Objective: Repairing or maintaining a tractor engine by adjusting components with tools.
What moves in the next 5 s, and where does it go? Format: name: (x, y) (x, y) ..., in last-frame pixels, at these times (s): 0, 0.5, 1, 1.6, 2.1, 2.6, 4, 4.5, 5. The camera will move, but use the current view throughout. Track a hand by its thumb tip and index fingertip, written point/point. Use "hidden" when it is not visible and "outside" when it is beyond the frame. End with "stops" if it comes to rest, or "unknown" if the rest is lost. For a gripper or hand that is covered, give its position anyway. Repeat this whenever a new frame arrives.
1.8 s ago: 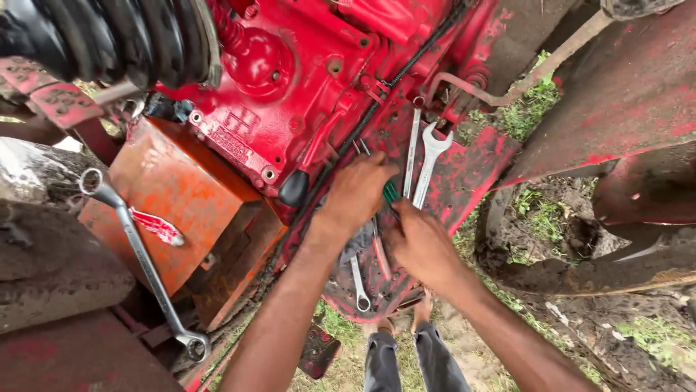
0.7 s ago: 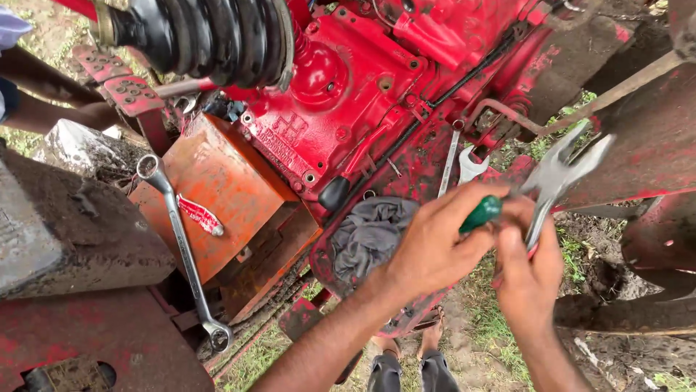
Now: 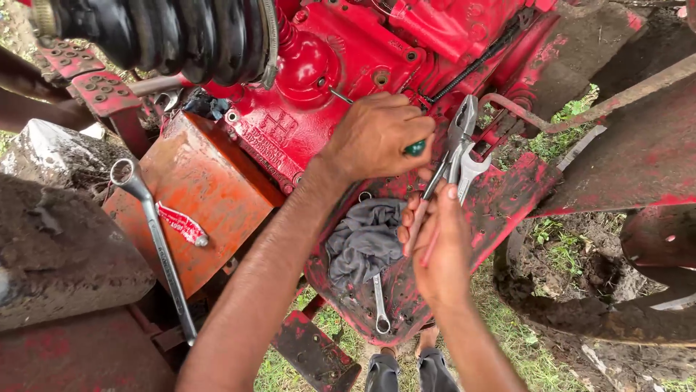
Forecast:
green-handled screwdriver: (391, 131) (383, 128) (386, 125) (388, 123) (416, 118) (461, 157) (409, 201) stops
red-handled pliers: (444, 174) (446, 161) (430, 146) (456, 155) (456, 168) (434, 226) (411, 218) stops
gear lever with black rubber boot: (185, 35) (185, 35) (185, 35) (185, 35) (185, 35) (185, 35) (177, 40) (175, 23) (228, 20)
left hand: (429, 147)/(417, 137) (414, 154)/(406, 137) (406, 157)/(405, 133) (406, 147)/(401, 132) (420, 142)/(427, 119) (475, 145)/(452, 134) (323, 85)/(276, 49) (317, 86)/(276, 46) (327, 76)/(282, 32)
right hand: (451, 189)/(422, 177) (391, 196)/(416, 167) (386, 191)/(418, 159) (399, 191)/(422, 163) (420, 206)/(456, 173) (434, 204)/(437, 179) outside outside unknown

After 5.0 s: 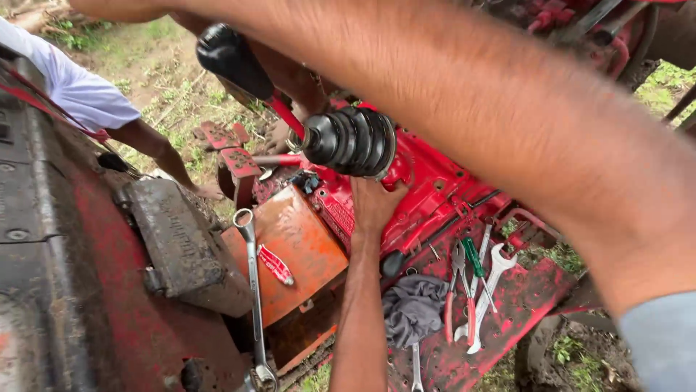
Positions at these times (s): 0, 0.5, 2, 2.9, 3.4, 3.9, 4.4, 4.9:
gear lever with black rubber boot: (350, 142) (335, 146) (347, 148) (343, 147) (340, 145) (342, 140) (354, 143) (335, 139)
left hand: (402, 183)/(380, 153) (402, 178)/(379, 146) (407, 182)/(395, 163) (389, 195)/(387, 173) (390, 180)/(377, 163) (326, 184)/(324, 166) (297, 126)/(284, 116) (315, 193)/(312, 181)

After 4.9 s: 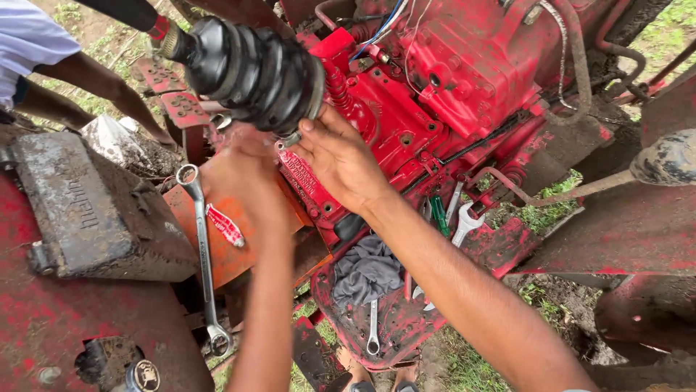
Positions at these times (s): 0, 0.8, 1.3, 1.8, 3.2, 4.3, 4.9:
gear lever with black rubber boot: (259, 76) (259, 96) (265, 85) (279, 101) (257, 82) (240, 92) (240, 90)
left hand: (257, 143)/(257, 127) (324, 108)/(317, 94) (320, 112)/(316, 99) (329, 112)/(324, 96) (320, 117)/(313, 102) (326, 106)/(320, 97) (326, 103)/(319, 92)
right hand: (307, 125)/(297, 102) (338, 92)/(329, 81) (338, 82)/(325, 76) (343, 87)/(331, 79) (342, 85)/(335, 72) (334, 85)/(328, 86) (330, 86)/(328, 90)

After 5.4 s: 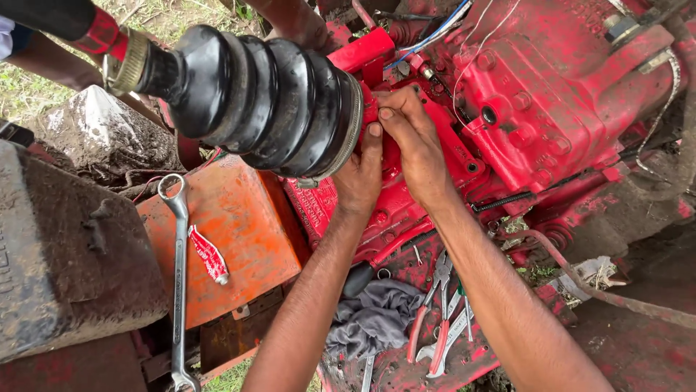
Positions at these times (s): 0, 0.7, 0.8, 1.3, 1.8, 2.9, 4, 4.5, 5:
green-handled screwdriver: (465, 305) (465, 305) (465, 305) (524, 356) hidden hidden hidden hidden hidden
gear lever with black rubber boot: (270, 103) (311, 144) (301, 134) (311, 93) stops
left hand: (376, 128)/(365, 108) (380, 119)/(357, 96) (373, 119)/(356, 103) outside/(304, 379) unknown
right hand: (387, 112)/(380, 112) (410, 115)/(405, 108) (426, 123)/(426, 116) (499, 350)/(514, 336) unknown

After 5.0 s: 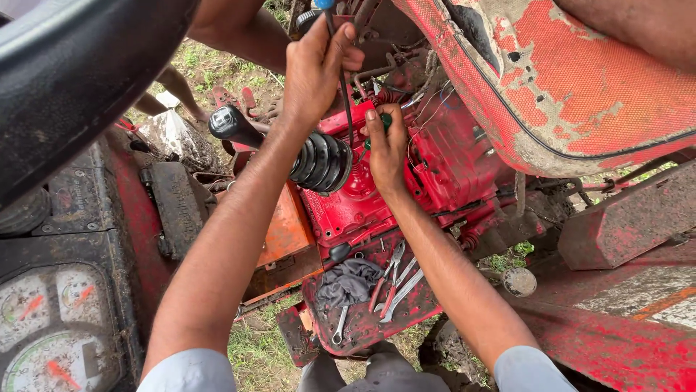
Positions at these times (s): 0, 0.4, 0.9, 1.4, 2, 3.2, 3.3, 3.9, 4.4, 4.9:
green-handled screwdriver: (376, 131) (375, 130) (353, 212) (363, 216) (342, 213) (360, 120) (355, 121) hidden hidden (345, 154)
gear lever with black rubber boot: (321, 162) (321, 162) (325, 154) (327, 167) (312, 159) (273, 171) stops
long blue-handled screwdriver: (337, 54) (338, 50) (334, 44) (325, 8) (329, 32) (336, 54) (324, 140) stops
small metal pin: (382, 244) (382, 244) (382, 244) (382, 244) (382, 244) (382, 244) (382, 244) hidden hidden (373, 233)
left hand: (349, 29)/(351, 33) (352, 26)/(351, 30) (346, 25)/(345, 32) (323, 14)/(328, 16) (330, 13)/(331, 18) (330, 55)/(306, 52) (308, 89)/(295, 80) (314, 154)/(320, 147) (355, 272)/(355, 260) (338, 266)/(340, 256)
right hand: (372, 113)/(372, 117) (371, 111)/(373, 114) (344, 177)/(348, 179) (351, 177)/(348, 175) (336, 176)/(336, 179) (341, 91)/(361, 87) (326, 93)/(347, 89) (339, 75)/(342, 82) (376, 219)/(375, 222) (374, 239)/(384, 233)

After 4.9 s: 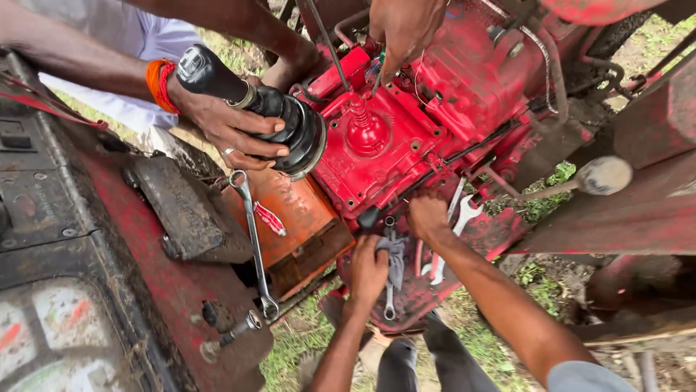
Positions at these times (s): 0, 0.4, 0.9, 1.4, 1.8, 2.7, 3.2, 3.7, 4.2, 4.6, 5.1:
grey cloth rag: (391, 257) (364, 233) (384, 263) stops
small metal pin: (407, 200) (401, 232) (409, 184) (391, 158) (391, 157) (390, 156) (389, 157) (388, 151) (374, 119) (373, 138) (375, 152)
red dome cap with spring: (367, 133) (367, 133) (367, 133) (367, 133) (367, 133) (367, 133) (367, 133) (367, 133) (367, 133) (367, 133) (349, 188)
left hand: (381, 247)/(379, 236) (394, 237)/(394, 221) (385, 213)/(384, 214) (371, 191)/(371, 187) (371, 191)/(371, 188) (370, 188)/(370, 188) (369, 189)/(369, 188) (370, 190)/(370, 189) (370, 192)/(371, 191) (369, 190)/(370, 189) (351, 169)/(343, 163)
right hand: (409, 208)/(418, 198) (407, 235)/(404, 233) (416, 175)/(411, 174) (398, 145)/(396, 145) (396, 145)/(395, 144) (394, 143)/(399, 144) (395, 144)/(396, 143) (397, 141)/(396, 138) (391, 107)/(392, 105) (387, 125)/(388, 122) (389, 135)/(391, 133)

